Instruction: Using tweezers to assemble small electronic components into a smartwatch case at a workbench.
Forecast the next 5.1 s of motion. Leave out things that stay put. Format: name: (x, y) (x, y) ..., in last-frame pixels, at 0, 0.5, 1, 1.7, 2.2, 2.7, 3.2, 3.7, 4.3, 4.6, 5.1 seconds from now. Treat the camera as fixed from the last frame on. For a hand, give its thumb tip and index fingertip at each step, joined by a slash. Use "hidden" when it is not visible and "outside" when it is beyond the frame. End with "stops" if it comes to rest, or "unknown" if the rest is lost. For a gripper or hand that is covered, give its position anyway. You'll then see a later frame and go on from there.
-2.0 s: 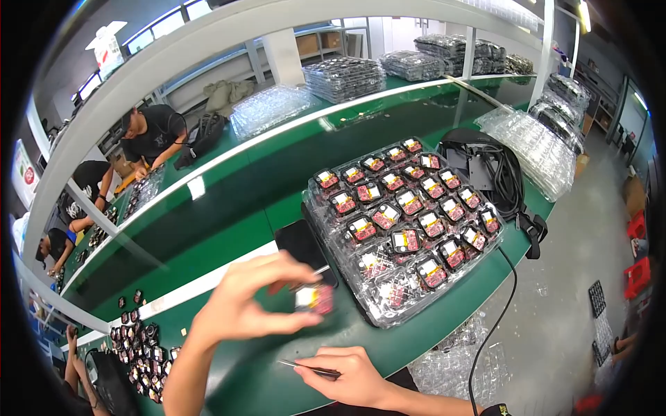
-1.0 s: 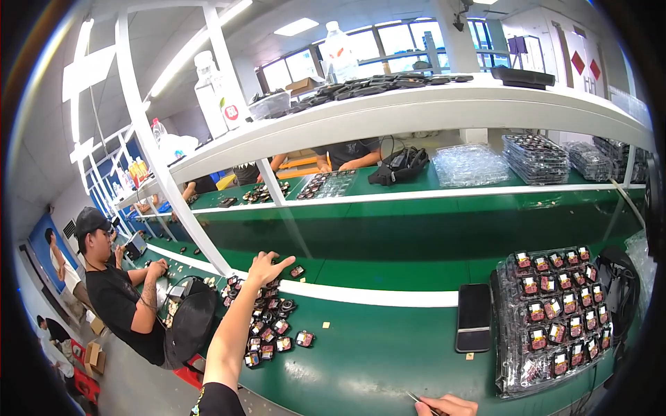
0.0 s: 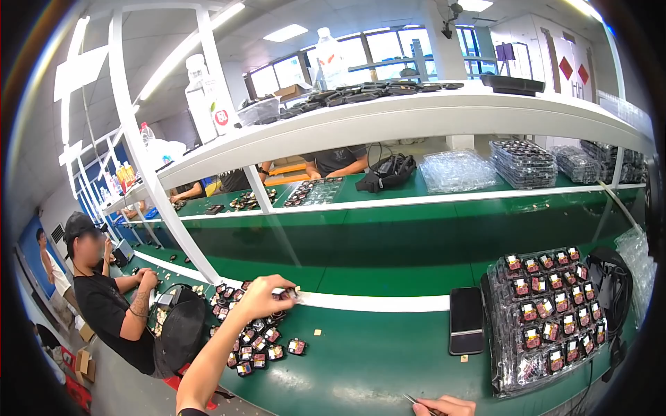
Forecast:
metal tweezers: (423, 406) (431, 404) (424, 402) (416, 402) (411, 400) (410, 395) (407, 396) (407, 401) (408, 404) (417, 404) (406, 402)
open smartwatch case: (286, 295) (381, 368) (382, 370) (388, 385) (388, 387) (390, 385) (385, 388) stops
left hand: (296, 303)/(295, 288) (385, 388)/(387, 362) (377, 393)/(390, 368) (373, 409)/(394, 382) (373, 410)/(394, 384) (376, 408)/(391, 383) (370, 408)/(389, 386) stops
right hand: (419, 405)/(422, 401) (424, 401)/(427, 395) (418, 399)/(421, 394) (409, 401)/(411, 392) (408, 403)/(406, 392) (410, 399)/(412, 387) (407, 400)/(409, 390) (407, 405)/(405, 394) (408, 406)/(404, 396) (414, 407)/(412, 395) (408, 407)/(406, 393)

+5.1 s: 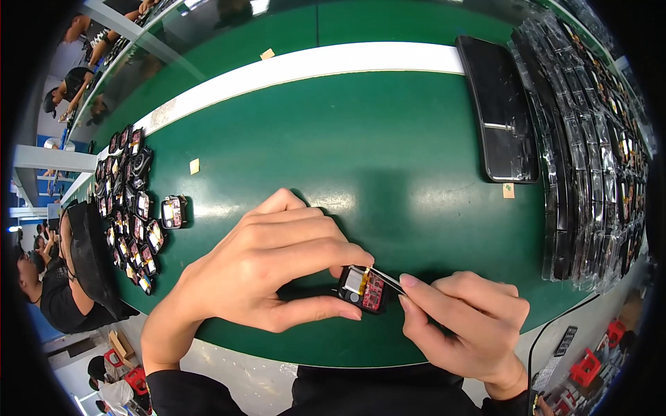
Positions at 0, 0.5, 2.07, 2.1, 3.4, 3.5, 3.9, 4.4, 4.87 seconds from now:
metal tweezers: (408, 292) (405, 294) (437, 296) (441, 296) hidden hidden hidden hidden hidden
open smartwatch case: (362, 288) (355, 293) (352, 286) (355, 285) (618, 258) stops
clear plastic tray: hidden hidden hidden hidden (501, 257) (501, 257) (493, 253) (493, 253) (564, 337)
left hand: (345, 318)/(362, 262) (339, 323)/(361, 269) (334, 307)/(356, 265) (335, 304)/(357, 263) (540, 266)/(571, 196) (498, 275)/(512, 214) (450, 296)/(458, 268) (449, 294)/(455, 262) (439, 293)/(453, 270)
right hand: (412, 296)/(407, 279) (411, 297)/(406, 281) (424, 296)/(422, 281) (428, 294)/(428, 278) (462, 297)/(458, 309) (461, 289)/(456, 302) (471, 246)/(466, 256) (483, 266)/(478, 268) (552, 372)/(550, 368)

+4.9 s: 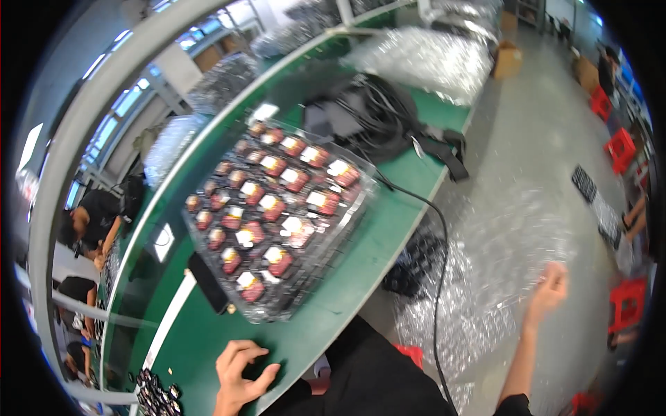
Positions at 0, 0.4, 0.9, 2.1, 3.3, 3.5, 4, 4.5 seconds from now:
metal tweezers: hidden hidden hidden hidden (243, 347) (245, 351) (236, 360) (241, 368)
open smartwatch case: hidden (113, 386) (113, 386) (113, 386) (209, 368) (213, 364) (213, 364) (225, 377)
clear plastic tray: (510, 250) (500, 74) (250, 215) (260, 205) stops
left hand: (277, 365)/(262, 352) (284, 374)/(260, 376) (289, 322)/(249, 251) (202, 336)/(173, 303) (223, 374)/(207, 345) (229, 382)/(194, 346) (237, 380)/(203, 357) (237, 392)/(221, 367)
right hand: (554, 266)/(547, 267) (638, 157)/(631, 140) (340, 176)/(350, 196) (334, 357)/(332, 345) (241, 349)/(240, 345) (243, 353)/(238, 346) (235, 362)/(226, 356) (243, 369)/(233, 365)

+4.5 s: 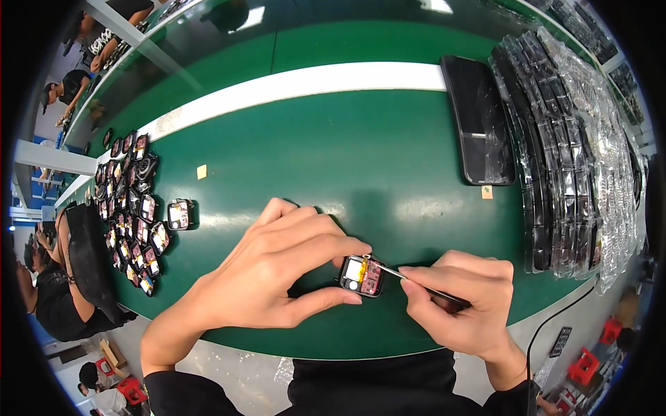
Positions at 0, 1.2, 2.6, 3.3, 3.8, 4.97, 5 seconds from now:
metal tweezers: (416, 282) (399, 280) (432, 289) (424, 274) (420, 277) hidden hidden
open smartwatch case: (362, 276) (352, 281) (339, 259) (607, 140) (609, 147) hidden hidden
left hand: (348, 301)/(363, 250) (335, 310)/(350, 256) (329, 275)/(337, 233) (598, 151)/(609, 137) (590, 159)/(598, 152) (250, 95)/(245, 77) (285, 108)/(281, 83)
right hand: (409, 282)/(405, 269) (405, 282)/(400, 267) (418, 287)/(425, 269) (415, 273)/(418, 253) (411, 280)/(410, 262) (435, 238)/(436, 221) (440, 244)/(442, 226)

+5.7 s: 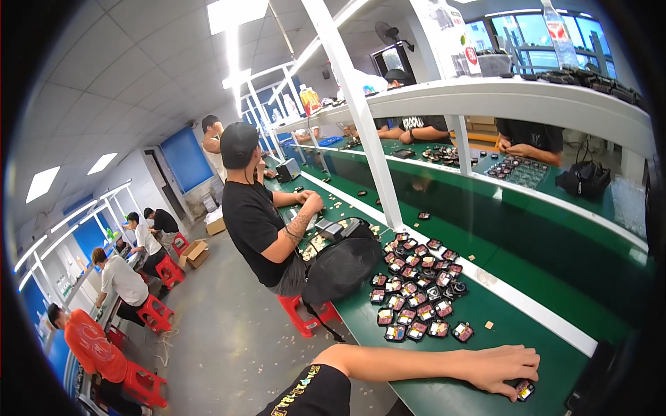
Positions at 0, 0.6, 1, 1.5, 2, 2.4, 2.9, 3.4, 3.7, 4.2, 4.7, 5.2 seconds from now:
open smartwatch case: (523, 390) (522, 392) (521, 399) outside outside outside outside outside outside outside (529, 384) hidden
left hand: (506, 404)/(529, 381) (493, 410)/(524, 388) (493, 414)/(523, 395) outside/(512, 411) outside/(509, 410) outside/(508, 409) outside/(504, 412) outside/(503, 414) outside/(503, 414) outside/(504, 411) (507, 395)/(530, 369) unknown

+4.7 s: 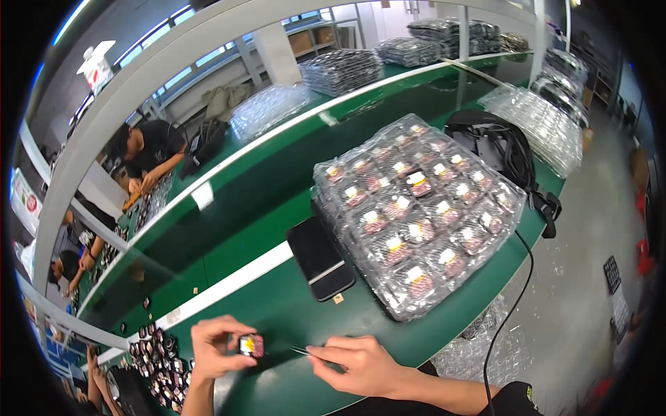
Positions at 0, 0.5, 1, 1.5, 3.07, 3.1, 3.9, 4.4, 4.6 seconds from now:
metal tweezers: (314, 357) (314, 352) (327, 357) (335, 352) (320, 361) stops
open smartwatch case: (251, 345) (388, 202) (399, 192) (399, 192) (399, 192) (399, 192) hidden hidden hidden
open smartwatch case: (147, 303) (147, 303) (147, 303) (209, 297) (291, 364) (291, 365) (291, 367) stops
left hand: (258, 363)/(249, 331) (383, 219)/(393, 184) (195, 274)/(192, 258) (221, 304)/(223, 291) (302, 389)/(295, 353) (302, 389)/(295, 354) (297, 393)/(293, 356) (297, 395)/(295, 360) (298, 395)/(296, 362)
right hand: (313, 361)/(311, 351) (311, 355)/(308, 345) (320, 357)/(315, 349) (324, 351)/(321, 343) (328, 363)/(319, 356) (327, 363)/(319, 356) (326, 365)/(312, 356) stops

